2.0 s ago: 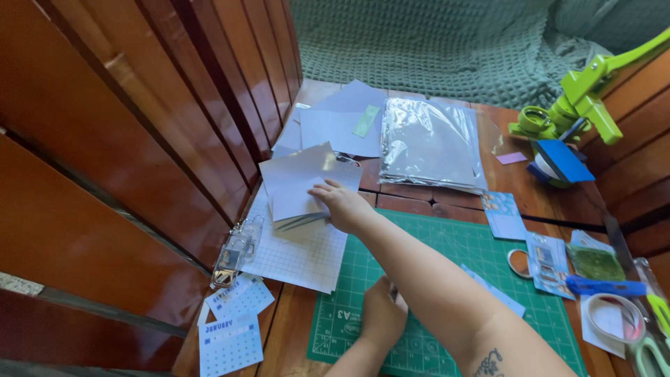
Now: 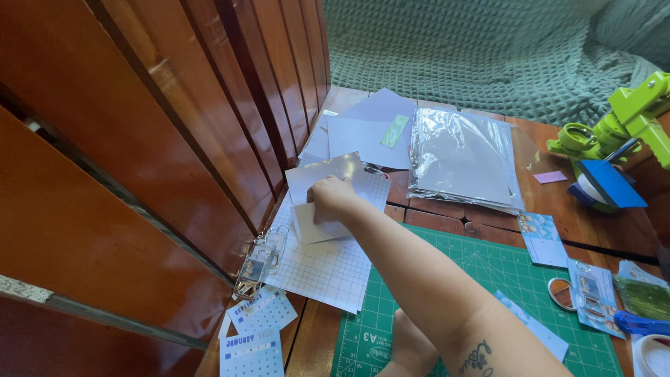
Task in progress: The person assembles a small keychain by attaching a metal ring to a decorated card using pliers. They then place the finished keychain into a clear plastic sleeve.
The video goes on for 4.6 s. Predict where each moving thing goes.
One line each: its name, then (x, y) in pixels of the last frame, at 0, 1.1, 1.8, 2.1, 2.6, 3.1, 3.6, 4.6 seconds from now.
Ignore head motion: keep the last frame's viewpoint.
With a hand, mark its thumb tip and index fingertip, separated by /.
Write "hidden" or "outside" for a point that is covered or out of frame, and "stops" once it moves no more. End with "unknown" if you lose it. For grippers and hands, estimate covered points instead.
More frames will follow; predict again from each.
blue teddy bear card with round badge: hidden (465, 229) (540, 327) (529, 342) (546, 343) (535, 345) (534, 349) (544, 353)
clear plastic sleeve: hidden (435, 287) (439, 314) (438, 298) (446, 292) (459, 296) (458, 306) (449, 312)
left hand: (441, 362)/outside (434, 303)/(429, 286) (387, 274)/(395, 264) (423, 285)/(422, 271) (440, 287)/(431, 274) (465, 299)/(449, 281) (461, 295)/(451, 286) (472, 332)/(460, 294)
right hand: (316, 223)/(312, 208) (493, 245)/(491, 240) (575, 338)/(578, 320) (557, 352)/(560, 335) (573, 355)/(577, 341) (563, 358)/(567, 343) (562, 363)/(566, 348) (572, 363)/(574, 344)

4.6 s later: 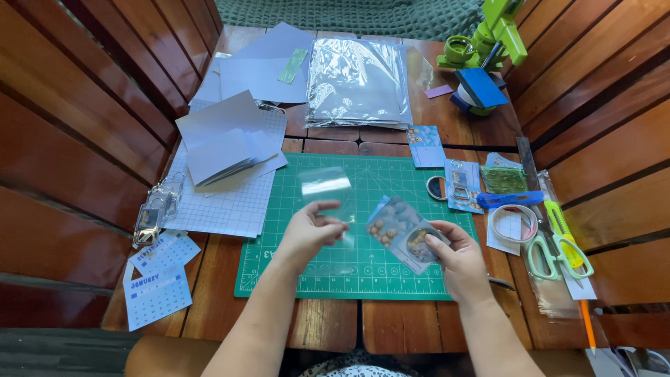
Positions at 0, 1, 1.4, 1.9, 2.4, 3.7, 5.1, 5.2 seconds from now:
blue teddy bear card with round badge: (407, 235) (385, 304) (372, 290) (370, 290) (372, 291) (371, 267) (370, 223) (368, 224)
clear plastic sleeve: (329, 218) (352, 228) (351, 214) (355, 216) (368, 214) (377, 210) (315, 192) (317, 193)
left hand: (346, 229)/(339, 202) (358, 237)/(344, 203) (366, 260)/(359, 223) (368, 246)/(365, 233) (368, 235)/(364, 234) (373, 229)/(368, 226) (310, 198)/(316, 196) (312, 197)/(319, 194)
right hand: (426, 236)/(429, 222) (387, 285)/(374, 245) (377, 272)/(372, 253) (375, 270)/(373, 252) (380, 271)/(378, 257) (364, 251)/(375, 208) (379, 240)/(385, 227) (377, 242)/(381, 228)

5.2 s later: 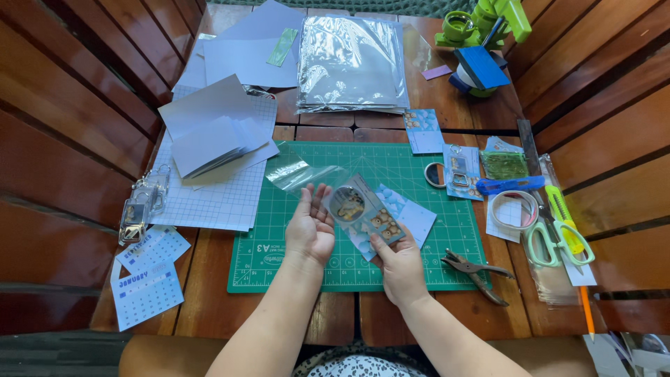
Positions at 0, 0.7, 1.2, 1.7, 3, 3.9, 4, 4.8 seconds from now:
clear plastic sleeve: (310, 183) (311, 181) (316, 181) (312, 183) (313, 191) (322, 195) stops
left hand: (305, 188)/(312, 185) (310, 187)/(314, 181) (319, 189)/(319, 182) (317, 191)/(316, 184) (333, 197)/(331, 187) (326, 196)/(325, 184) (325, 197)/(325, 185) (321, 198)/(322, 187)

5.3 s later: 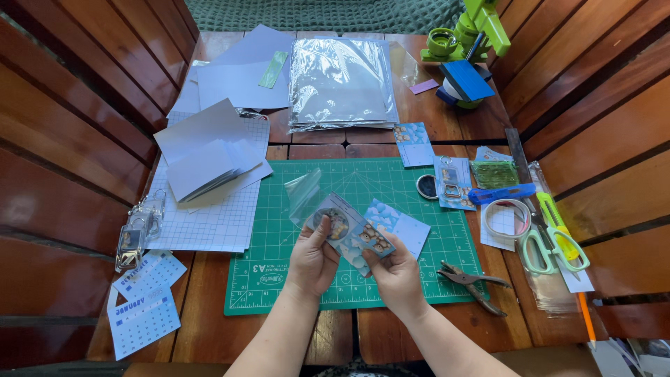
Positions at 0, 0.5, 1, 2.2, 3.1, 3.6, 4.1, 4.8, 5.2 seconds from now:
blue teddy bear card with round badge: (350, 232) (351, 234) (352, 235) (351, 230) (342, 222) (339, 224) (327, 225) stops
left hand: (325, 219)/(327, 205) (323, 217)/(320, 203) (323, 219)/(324, 205) (341, 224)/(344, 215) (352, 230)/(350, 218) (334, 215)/(334, 206) (308, 208)/(310, 204) (311, 211)/(314, 203) (322, 217)/(318, 205)
right hand: (366, 253)/(369, 231) (366, 254)/(368, 235) (369, 256)/(370, 236) (364, 247)/(366, 228) (364, 247)/(366, 245) (361, 250)/(362, 247) (366, 247)/(363, 246) (366, 246)/(369, 242) (365, 245)/(369, 241)

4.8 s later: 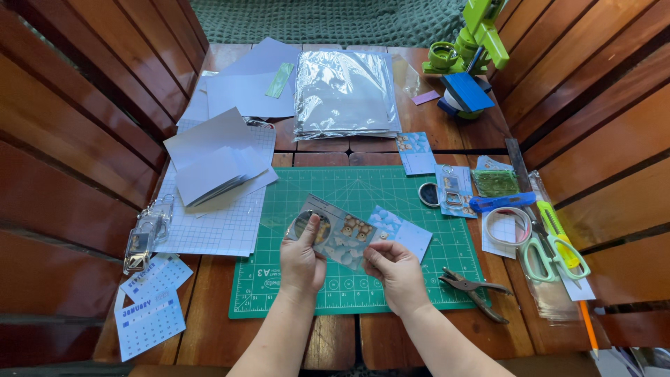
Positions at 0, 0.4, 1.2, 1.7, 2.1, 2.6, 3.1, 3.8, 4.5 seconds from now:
left hand: (314, 217)/(317, 209) (325, 222)/(321, 211) (304, 216)/(299, 205) (301, 213)/(306, 206) (307, 207)/(303, 199) (311, 206)/(308, 197) stops
right hand: (368, 252)/(371, 248) (367, 251)/(371, 247) (362, 256)/(370, 254) (365, 255)/(367, 249) (366, 244)/(365, 245) (367, 240)/(368, 237) (367, 240)/(368, 233) (367, 244)/(370, 242) (366, 243)/(367, 240)

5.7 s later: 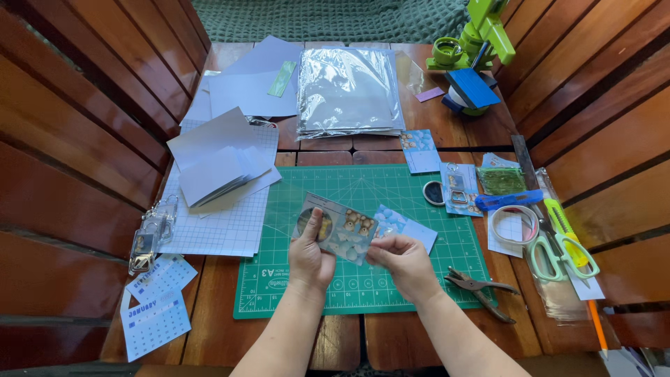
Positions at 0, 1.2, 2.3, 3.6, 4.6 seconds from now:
left hand: (319, 209)/(318, 205) (297, 210)/(313, 201) (335, 214)/(330, 210) (334, 218)/(328, 211) (324, 212)/(324, 206)

